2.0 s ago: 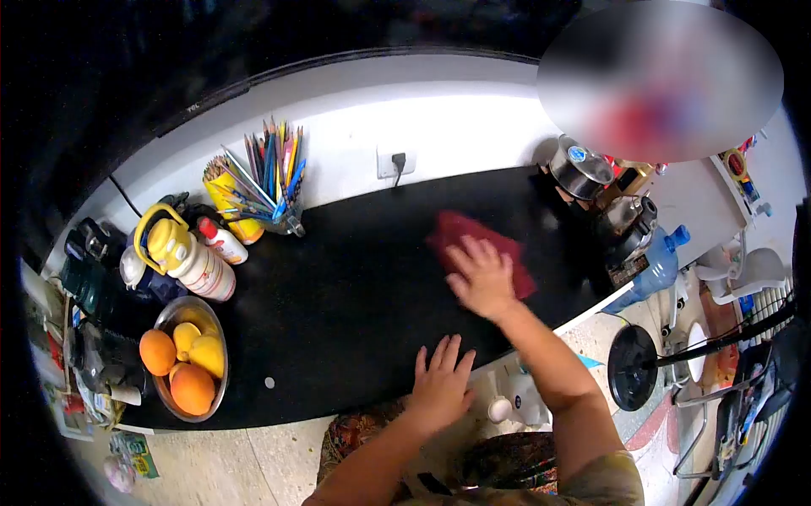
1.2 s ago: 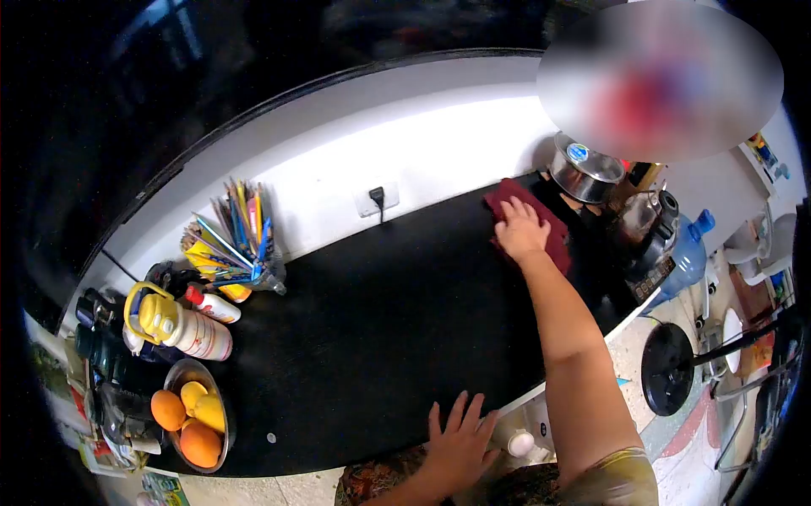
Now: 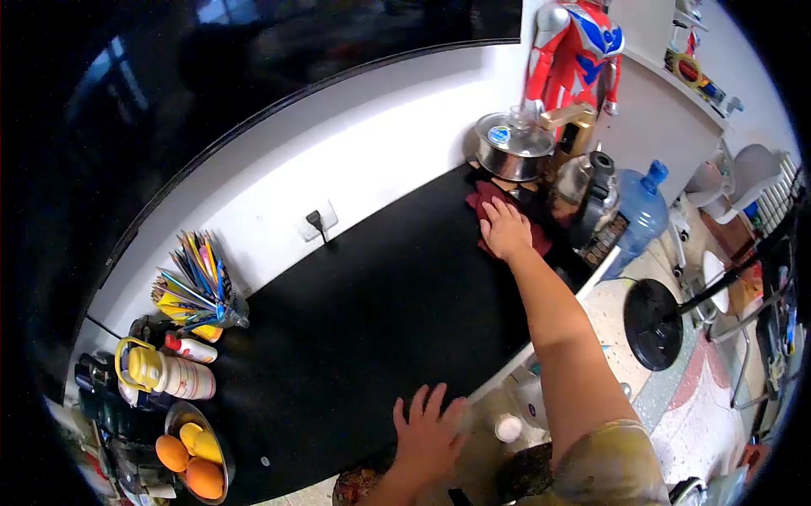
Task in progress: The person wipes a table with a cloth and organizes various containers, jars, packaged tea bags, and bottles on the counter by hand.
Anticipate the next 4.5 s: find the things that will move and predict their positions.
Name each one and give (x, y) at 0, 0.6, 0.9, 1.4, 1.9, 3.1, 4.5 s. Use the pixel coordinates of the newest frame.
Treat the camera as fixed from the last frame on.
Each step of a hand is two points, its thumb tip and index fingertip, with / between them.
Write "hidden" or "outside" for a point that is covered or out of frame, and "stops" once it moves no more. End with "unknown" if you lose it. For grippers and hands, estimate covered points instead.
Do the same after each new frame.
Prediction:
dark red cloth: (507, 218) (555, 285) (514, 334) (425, 408) (559, 281) (402, 456) (399, 498)
left hand: (465, 436)/(462, 401) (460, 434)/(451, 399) (453, 429)/(438, 397) (400, 421)/(384, 400) (426, 419)/(409, 392) (391, 434)/(388, 406) (312, 417)/(279, 406)
right hand: (484, 223)/(487, 203) (537, 302)/(544, 279) (499, 361)/(503, 337) (430, 440)/(424, 419) (552, 295)/(551, 274) (512, 438)/(460, 424) outside

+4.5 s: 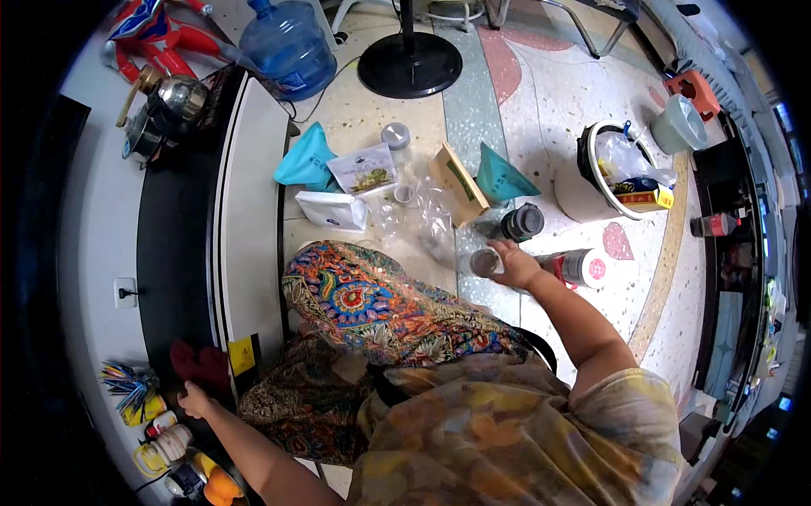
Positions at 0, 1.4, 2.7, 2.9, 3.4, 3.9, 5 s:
white-lidded clear jar with red box base: (577, 267) (586, 275) (588, 276) (586, 276) (588, 270) (581, 257) (304, 264)
left hand: (187, 381)/(180, 395) (166, 292)/(149, 289) (171, 284)/(153, 278) (177, 282)/(159, 276) (283, 214)/(257, 183) (538, 294)/(538, 201) (364, 311)/(311, 260)
right hand: (493, 278)/(489, 244) (562, 297)/(591, 280) (558, 290)/(590, 271) (557, 290)/(586, 272) (559, 286)/(588, 268) (545, 295)/(562, 237) (558, 260)/(590, 230)

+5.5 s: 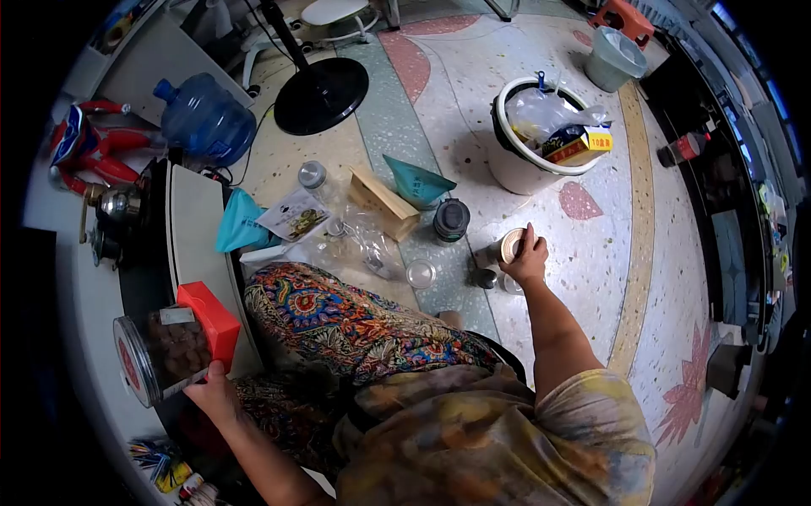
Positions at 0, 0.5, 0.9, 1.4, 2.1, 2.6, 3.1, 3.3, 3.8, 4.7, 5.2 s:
white-lidded clear jar with red box base: (174, 348) (158, 357) (134, 366) (130, 384) (136, 395) (142, 387) (138, 387) (134, 388) (137, 385) (128, 386) (126, 378)
round gold tin: (511, 247) (484, 207) (262, 227) (112, 303) (118, 310) (118, 306) (122, 296) (120, 293) (113, 293) (92, 337) (92, 337)
left hand: (206, 360)/(179, 345) (187, 364)/(162, 355) (164, 363)/(141, 365) (149, 375)/(135, 376) (148, 378)/(141, 383) (159, 373)/(146, 379) (153, 372)/(146, 377) (146, 373)/(141, 377) (153, 370)/(141, 379) (145, 375)/(136, 389) (148, 373)/(132, 389)
right hand: (501, 267)/(531, 224) (499, 219)/(508, 166) (295, 229)/(298, 147) (131, 306)/(101, 259) (128, 322)/(107, 293) (124, 318)/(106, 287) (132, 303)/(130, 269) (132, 301)/(125, 274) (130, 303)/(124, 286) (139, 375)/(123, 371) (142, 376)/(125, 366)

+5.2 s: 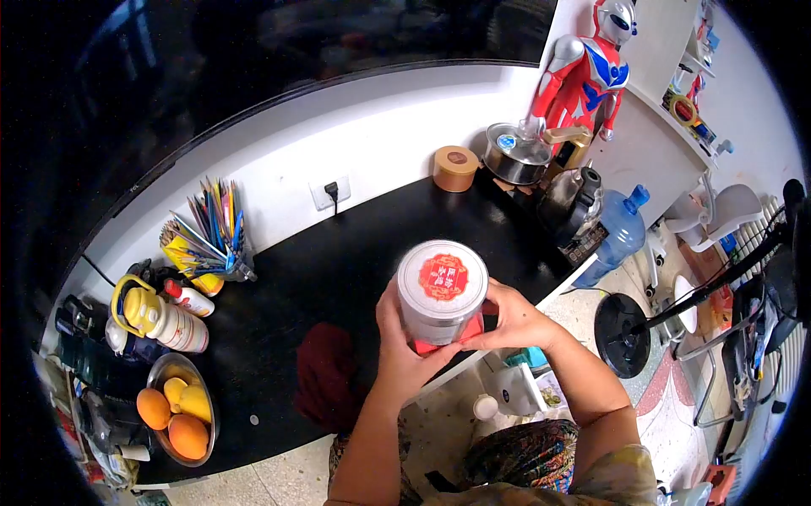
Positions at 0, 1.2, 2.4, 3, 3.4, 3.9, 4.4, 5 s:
white-lidded clear jar with red box base: (442, 297) (465, 139) (454, 135) stops
left hand: (458, 345)/(401, 285) (464, 353)/(452, 319) (477, 376)/(477, 361) (476, 374)/(477, 356) (481, 374)/(480, 355) (470, 365)/(471, 364) (454, 367)/(451, 363) (440, 360)/(440, 357)
right hand: (468, 351)/(452, 285) (454, 168)/(491, 149) (442, 177)/(467, 166) (439, 180)/(464, 168) (461, 199)/(473, 189) (603, 368)/(599, 362) (602, 492)/(598, 495) (622, 490)/(626, 486)

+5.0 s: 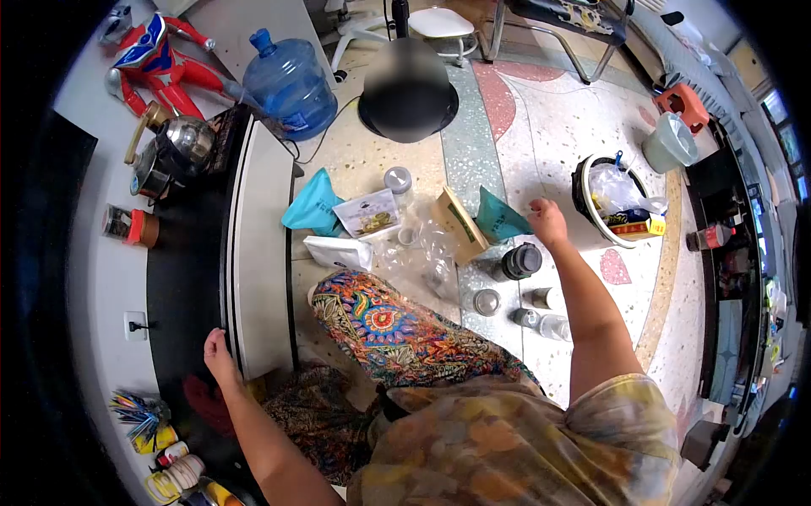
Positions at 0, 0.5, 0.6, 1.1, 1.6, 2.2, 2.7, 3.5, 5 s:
teal tea pouch: (501, 218) (498, 215) (498, 214) (487, 158) (251, 252) (191, 296) (135, 291) (108, 271) (153, 269)
left hand: (217, 332)/(219, 330) (220, 335)/(227, 337) (222, 333)/(229, 334) (240, 298)/(243, 296) (250, 289)/(217, 263) (241, 315)/(216, 290) (159, 304)/(146, 299) (126, 275)/(118, 280) (299, 223)/(291, 220)
right hand: (532, 214)/(532, 206) (527, 220)/(529, 223) (528, 213)/(528, 217) (524, 139)/(521, 138) (260, 199)/(255, 193) (147, 256)/(147, 251) (151, 263)/(128, 251) (223, 308)/(214, 303) (274, 333)/(274, 335)

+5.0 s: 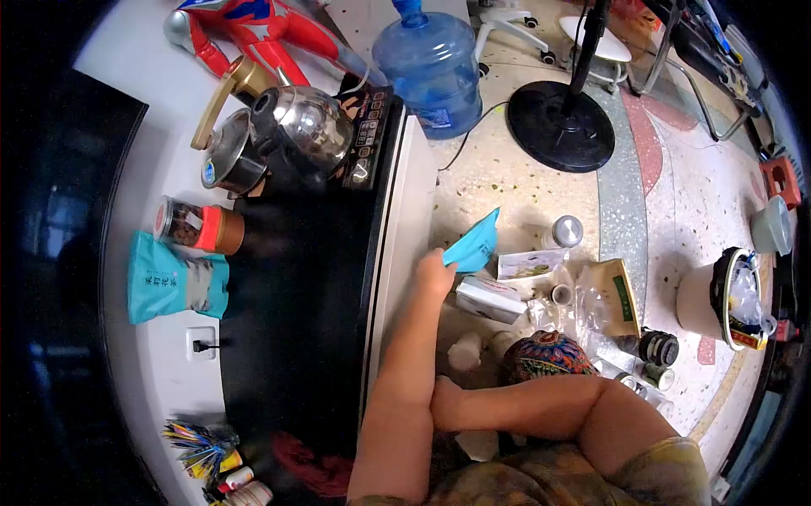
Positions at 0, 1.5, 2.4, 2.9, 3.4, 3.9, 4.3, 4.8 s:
teal tea pouch with leaf picture: (471, 245) (186, 280) (178, 279) (174, 279) (176, 280) (189, 283) stops
left hand: (454, 265)/(443, 259) (132, 308)/(133, 311) (188, 305)/(165, 330) (205, 283)/(178, 301) (203, 291)/(186, 322) (440, 294)/(434, 295) (477, 312)/(484, 286) (475, 301)/(477, 300)
right hand: (426, 416)/(419, 412) (430, 404)/(430, 400) (429, 400)/(428, 398) (426, 403)/(423, 399) (422, 404)/(418, 402) (440, 418)/(433, 410) (442, 421)/(427, 405) (437, 422)/(418, 406)

